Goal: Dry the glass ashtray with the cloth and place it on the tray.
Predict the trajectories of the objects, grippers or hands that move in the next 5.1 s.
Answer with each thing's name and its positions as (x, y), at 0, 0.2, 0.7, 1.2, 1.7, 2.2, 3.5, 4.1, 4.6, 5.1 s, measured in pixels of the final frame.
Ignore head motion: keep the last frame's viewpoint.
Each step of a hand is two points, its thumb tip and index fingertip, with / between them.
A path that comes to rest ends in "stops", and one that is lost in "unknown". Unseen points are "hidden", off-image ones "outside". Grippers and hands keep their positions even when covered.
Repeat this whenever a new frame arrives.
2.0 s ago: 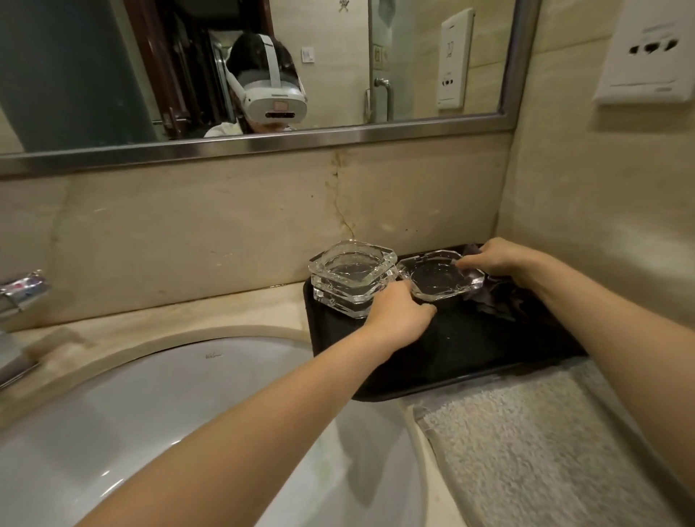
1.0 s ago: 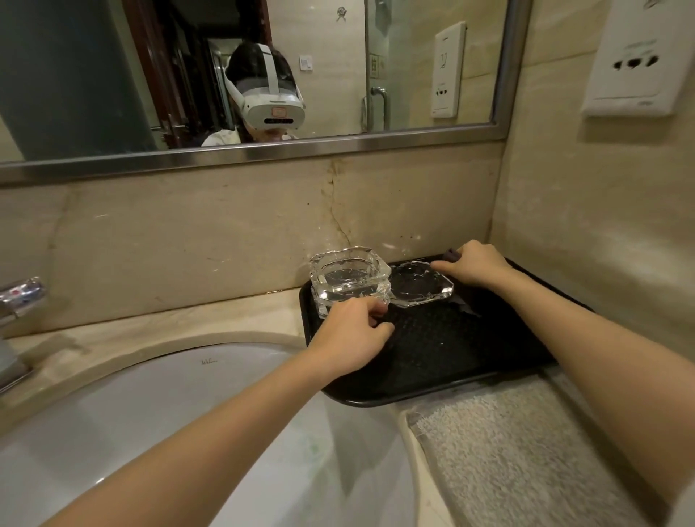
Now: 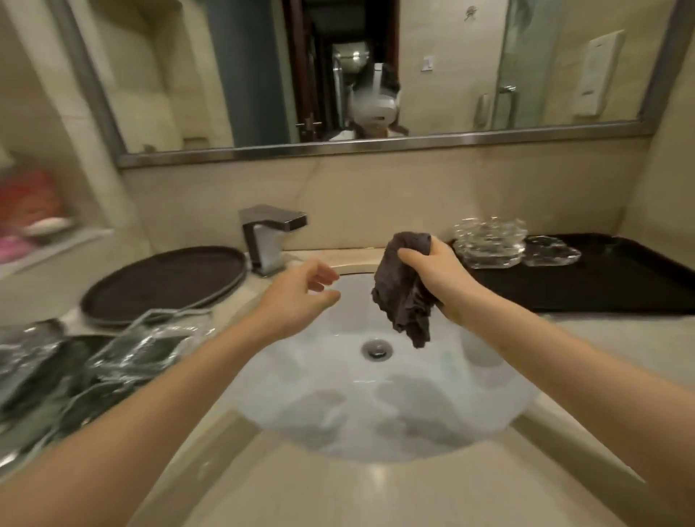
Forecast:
dark gray cloth: (404, 287) (340, 311) (249, 355) (260, 365) (301, 339) (384, 305) (399, 298) (323, 330) (354, 321) (385, 319)
octagonal glass ashtray: (92, 418) (92, 418) (92, 418) (103, 432) (169, 373) (297, 295) (314, 285) (300, 294) (302, 292) (341, 326)
left hand: (339, 289)/(340, 277) (278, 307)/(278, 285) (166, 355)/(173, 330) (174, 401)/(195, 376) (193, 323)/(195, 308) (281, 317)/(291, 295) (297, 281)/(313, 259) (298, 292)/(302, 280) (299, 281)/(310, 279) (341, 322)/(351, 307)
right hand: (399, 249)/(397, 240) (320, 276)/(332, 265) (193, 333)/(210, 325) (212, 342)/(222, 337) (263, 305)/(266, 303) (381, 270)/(382, 264) (393, 263)/(398, 257) (324, 342)/(318, 320) (348, 297)/(337, 273) (379, 265)/(361, 302)

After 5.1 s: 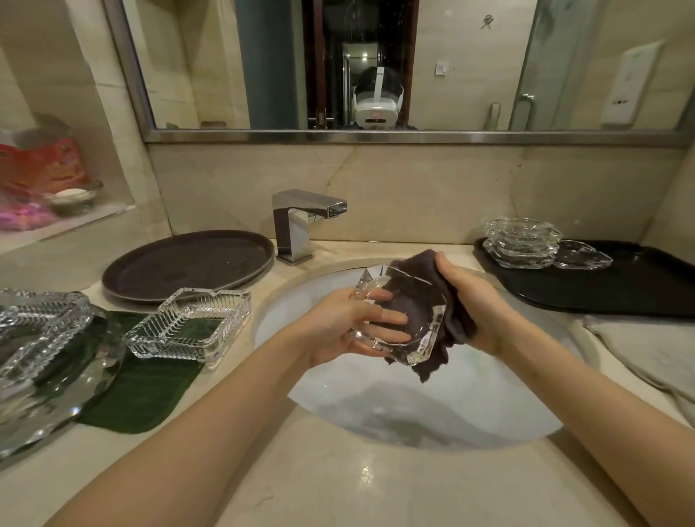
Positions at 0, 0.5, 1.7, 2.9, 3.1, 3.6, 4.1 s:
dark gray cloth: (437, 310) (421, 306) (444, 266) (377, 309) (413, 290) (390, 306) (390, 272)
octagonal glass ashtray: (399, 313) (384, 297) (372, 283) (373, 283) (376, 286) (379, 294) (385, 305)
left hand: (389, 311)/(397, 296) (373, 285)/(378, 276) (349, 254)/(371, 262) (342, 258)/(374, 268) (346, 260)/(374, 267) (349, 261)/(385, 276) (358, 253)/(395, 268)
right hand: (431, 254)/(413, 291) (435, 259)/(393, 271) (460, 221)/(438, 234) (381, 332)/(357, 314) (405, 314)/(388, 313) (394, 323)/(361, 304) (392, 285)/(376, 245)

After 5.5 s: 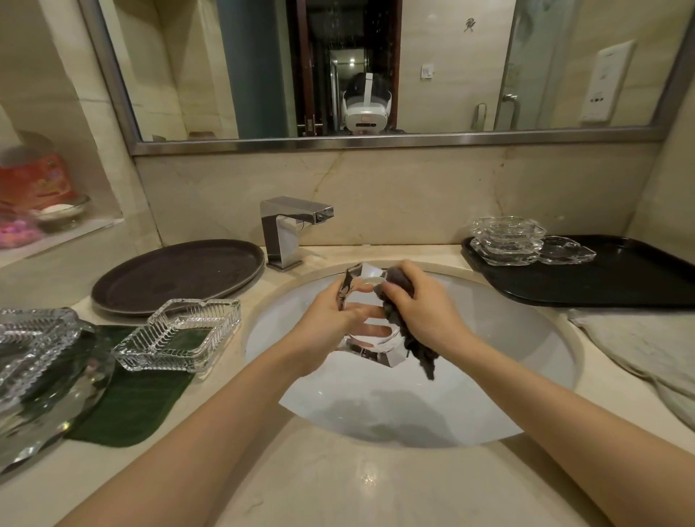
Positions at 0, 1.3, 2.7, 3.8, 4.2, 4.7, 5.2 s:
dark gray cloth: (410, 317) (405, 306) (408, 308) (376, 322) (402, 311) (390, 307) (410, 301)
octagonal glass ashtray: (375, 315) (376, 309) (378, 312) (343, 281) (369, 282) (350, 274) (384, 320)
left hand: (368, 310)/(377, 286) (365, 301)/(379, 275) (360, 270)/(356, 283) (317, 252)/(320, 258) (335, 254)/(343, 265) (318, 254)/(323, 275) (376, 297)/(365, 296)
right hand: (382, 280)/(386, 284) (402, 254)/(382, 264) (391, 260)/(384, 269) (369, 275)/(362, 275) (408, 237)/(368, 257) (387, 246)/(353, 261) (379, 289)/(383, 292)

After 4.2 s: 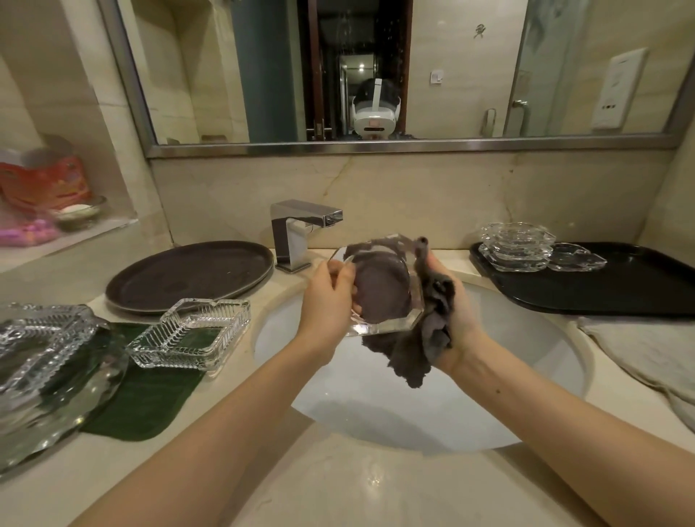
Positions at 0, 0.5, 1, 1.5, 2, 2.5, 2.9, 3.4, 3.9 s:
dark gray cloth: (410, 315) (399, 311) (418, 305) (416, 311) (409, 315) (388, 324) (402, 305) (413, 312) (493, 318)
octagonal glass ashtray: (378, 286) (359, 277) (392, 324) (384, 322) (376, 322) (345, 275) (369, 296) (357, 289) (427, 268)
left hand: (345, 257)/(353, 268) (328, 257)/(332, 278) (384, 300)/(374, 299) (372, 283)/(373, 303) (366, 283)/(368, 302) (322, 256)/(331, 272) (349, 268)/(356, 283) (330, 265)/(338, 278) (413, 240)/(413, 265)
right hand: (418, 242)/(378, 261) (396, 250)/(362, 264) (388, 292)/(392, 296) (399, 284)/(388, 287) (394, 274)/(380, 275) (389, 274)/(363, 284) (398, 267)/(385, 264) (409, 273)/(403, 285) (448, 258)/(450, 279)

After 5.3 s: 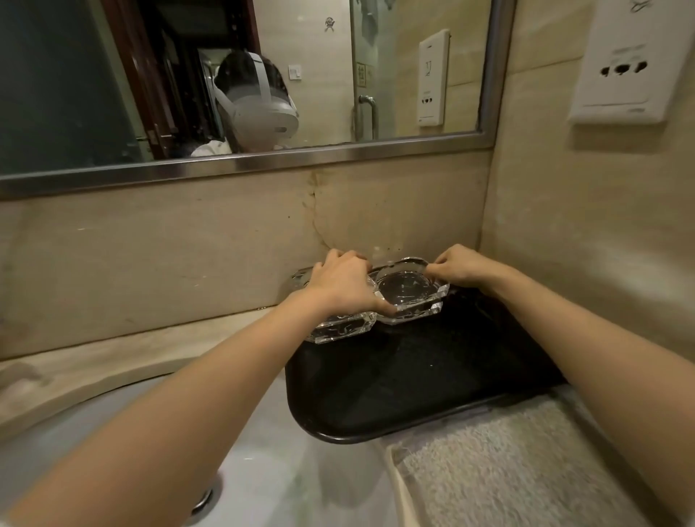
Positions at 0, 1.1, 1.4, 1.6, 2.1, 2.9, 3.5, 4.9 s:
dark gray cloth: (483, 302) hidden hidden (381, 309) outside outside outside outside
left hand: (401, 306)/(369, 268) (395, 279)/(370, 253) (363, 261)/(347, 239) (308, 297)/(300, 267) outside outside outside outside
right hand: (419, 269)/(429, 286) (422, 254)/(438, 272) (411, 224)/(427, 253) (333, 255)/(341, 267) outside outside outside outside

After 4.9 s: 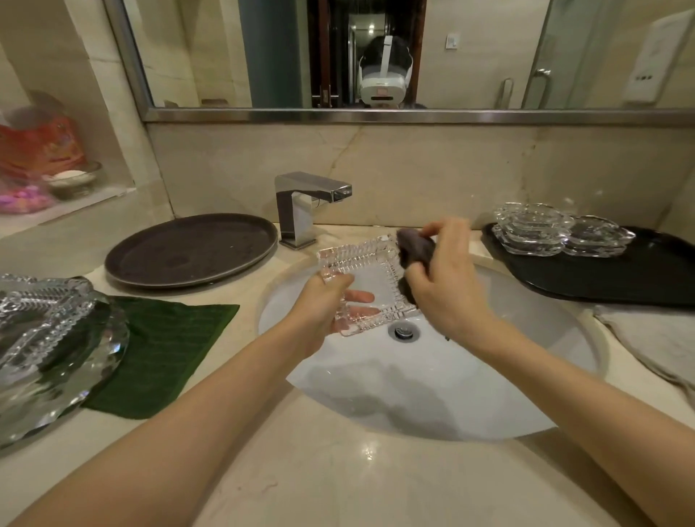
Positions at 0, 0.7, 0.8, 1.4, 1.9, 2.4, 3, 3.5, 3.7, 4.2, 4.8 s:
dark gray cloth: (414, 259) (359, 330) (359, 330) (372, 296) (386, 316) (366, 305) (387, 273) (419, 291) (410, 302) (428, 298) (437, 288)
square ribbed glass ashtray: (367, 285) (372, 304) (371, 301) (370, 292) (362, 298) (352, 288) (342, 274) (373, 275) (350, 267) (384, 275) (381, 294)
left hand: (350, 269)/(355, 271) (352, 255)/(354, 268) (354, 257)/(353, 263) (352, 252)/(350, 260) (338, 272)/(340, 256) (329, 269)/(334, 253) (315, 265)/(311, 242) (347, 265)/(356, 257) (328, 268)/(328, 252) (363, 262)/(373, 266) (369, 280)/(372, 281)
right hand: (412, 258)/(419, 236) (367, 332)/(334, 326) (377, 324)/(345, 327) (376, 319)/(340, 283) (400, 332)/(377, 329) (375, 328)/(357, 317) (398, 272)/(381, 279) (410, 245)/(389, 243) (398, 259)/(379, 252) (422, 220)/(369, 256) (414, 229)/(390, 241)

